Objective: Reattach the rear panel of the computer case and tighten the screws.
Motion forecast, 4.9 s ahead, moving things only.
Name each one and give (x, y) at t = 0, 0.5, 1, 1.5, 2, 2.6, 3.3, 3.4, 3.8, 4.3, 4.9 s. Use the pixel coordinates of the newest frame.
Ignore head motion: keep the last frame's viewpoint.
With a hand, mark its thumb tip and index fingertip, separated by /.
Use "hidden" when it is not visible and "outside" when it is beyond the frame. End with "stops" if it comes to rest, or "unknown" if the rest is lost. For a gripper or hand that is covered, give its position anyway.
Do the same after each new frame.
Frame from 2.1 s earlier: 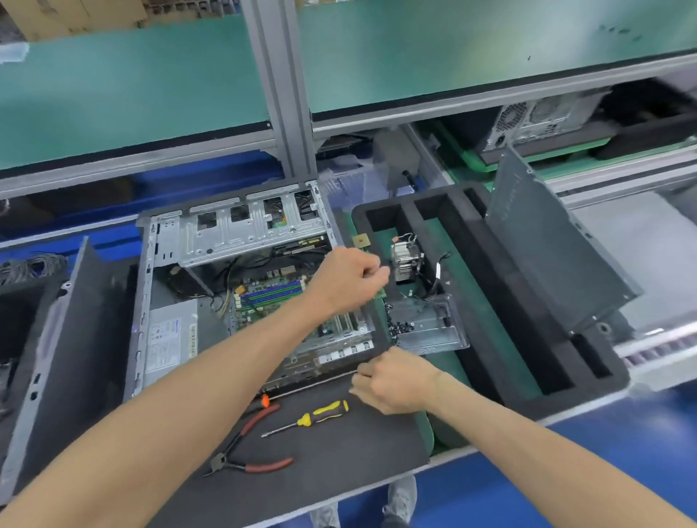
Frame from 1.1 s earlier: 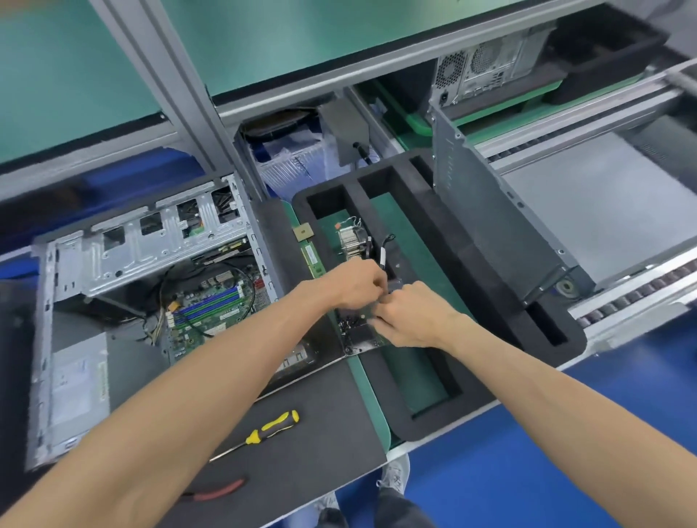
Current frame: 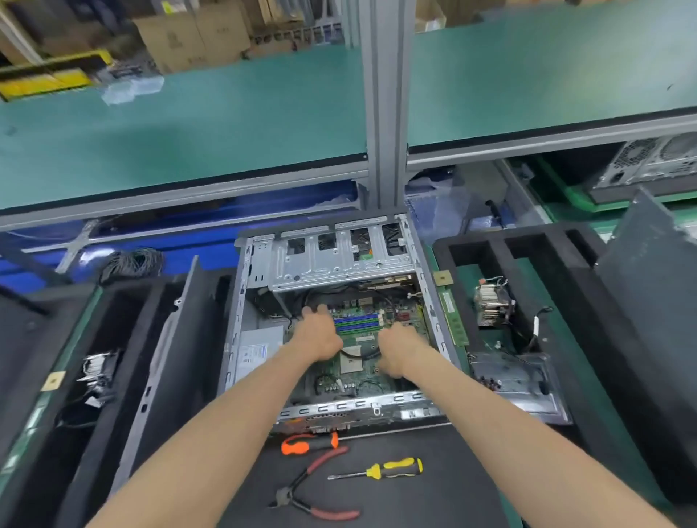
left hand: (332, 339)/(320, 311) (349, 334)/(321, 313) (370, 341)/(356, 333) (346, 345)/(361, 341) (340, 351)/(349, 351) (338, 342)/(340, 320) (330, 329)/(300, 304) (328, 325)/(297, 302) (351, 322)/(331, 301) (366, 333)/(349, 315) (364, 295)/(363, 290)
right hand: (380, 355)/(387, 342) (385, 344)/(393, 330) (378, 333)/(388, 328) (355, 358)/(383, 349) (358, 363)/(380, 343) (380, 347)/(386, 335) (387, 346)/(393, 341) (387, 345)/(393, 342) (387, 347)/(393, 341) (387, 347)/(393, 343) (387, 334)/(391, 334)

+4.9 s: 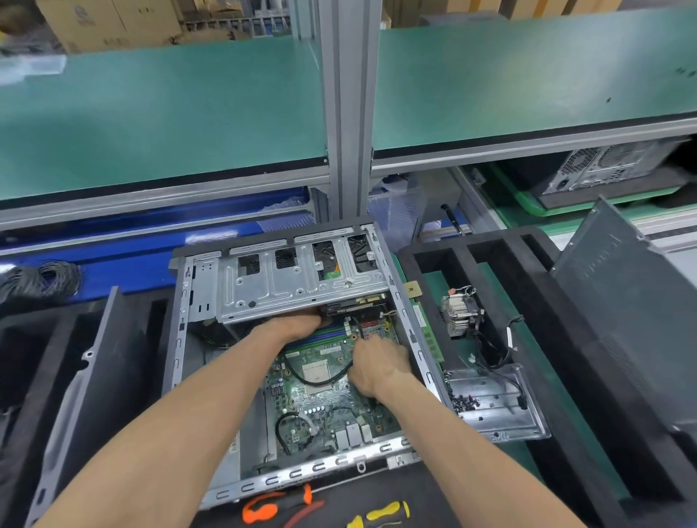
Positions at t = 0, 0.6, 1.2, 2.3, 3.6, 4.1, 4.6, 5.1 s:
green motherboard: (327, 373) (330, 373) (329, 368) (329, 368) (325, 355) (329, 361) (330, 360) (324, 354)
left hand: (330, 317)/(328, 309) (323, 333)/(309, 326) (294, 420)/(293, 416) (302, 414)/(303, 422) (299, 415)/(312, 360) (298, 414)/(316, 369) (295, 411)/(318, 382) (293, 419)/(309, 369)
right hand: (360, 361)/(365, 361) (366, 360)/(364, 347) (344, 421)/(344, 410) (343, 430)/(349, 410) (349, 398)/(342, 392) (350, 387)/(330, 384) (357, 383)/(353, 369) (354, 387)/(331, 358)

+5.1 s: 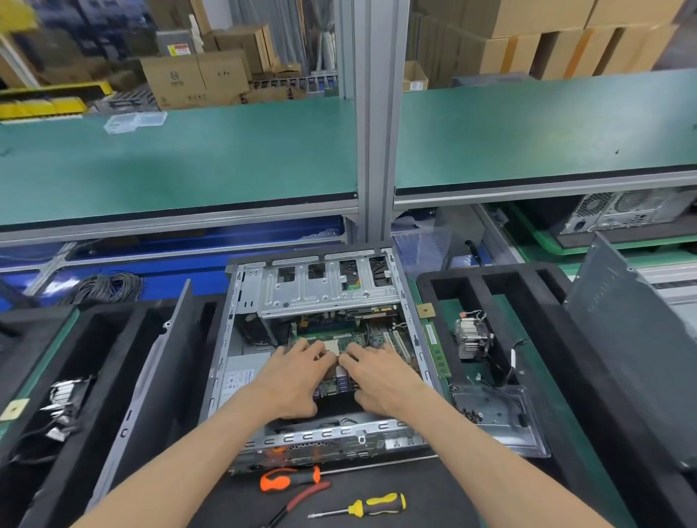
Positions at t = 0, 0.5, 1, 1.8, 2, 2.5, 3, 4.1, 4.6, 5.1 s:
green motherboard: (340, 351) (333, 348) (327, 340) (324, 331) (323, 327) (320, 319) (359, 284) (495, 289) (530, 289) (565, 315)
black cable with orange connector: hidden hidden hidden hidden hidden hidden hidden hidden (436, 362) (419, 335)
left hand: (309, 403)/(327, 363) (285, 388)/(291, 359) (287, 375)/(299, 341) (268, 336)/(296, 318) (273, 332)/(292, 320) (265, 315)/(269, 315) (303, 264)/(289, 255) (487, 266)/(468, 265) (574, 307)/(564, 286) (468, 362)/(463, 363)
right hand: (363, 381)/(345, 355) (363, 373)/(349, 346) (352, 363)/(340, 333) (354, 337)/(346, 318) (356, 332)/(348, 316) (363, 313)/(360, 299) (412, 263)/(410, 241) (522, 196)/(521, 225) (534, 242)/(546, 249) (579, 257)/(620, 256)

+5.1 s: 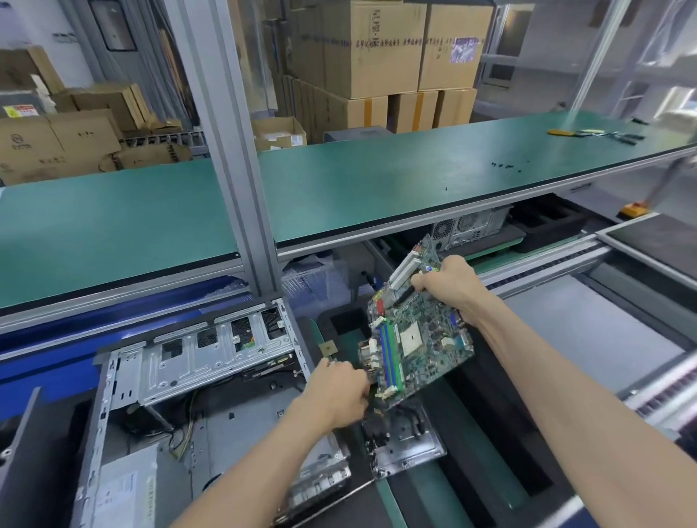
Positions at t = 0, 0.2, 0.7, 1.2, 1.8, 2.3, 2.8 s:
green motherboard: (416, 332) (420, 325) (432, 329) (440, 335) (456, 355) (457, 377) (455, 379)
black cable with orange connector: (308, 381) (307, 383) (274, 406) (270, 414) (241, 400) stops
left hand: (357, 392)/(355, 394) (348, 396)/(355, 397) (272, 390)/(253, 393) (278, 410)/(274, 420) (350, 357)/(344, 363) (346, 363)/(339, 372) (333, 364)/(327, 375)
right hand: (416, 284)/(438, 279) (415, 278)/(440, 274) (414, 291)/(440, 283) (415, 305)/(440, 296) (430, 334)/(448, 328) (445, 355)/(457, 344) (465, 360)/(466, 339)

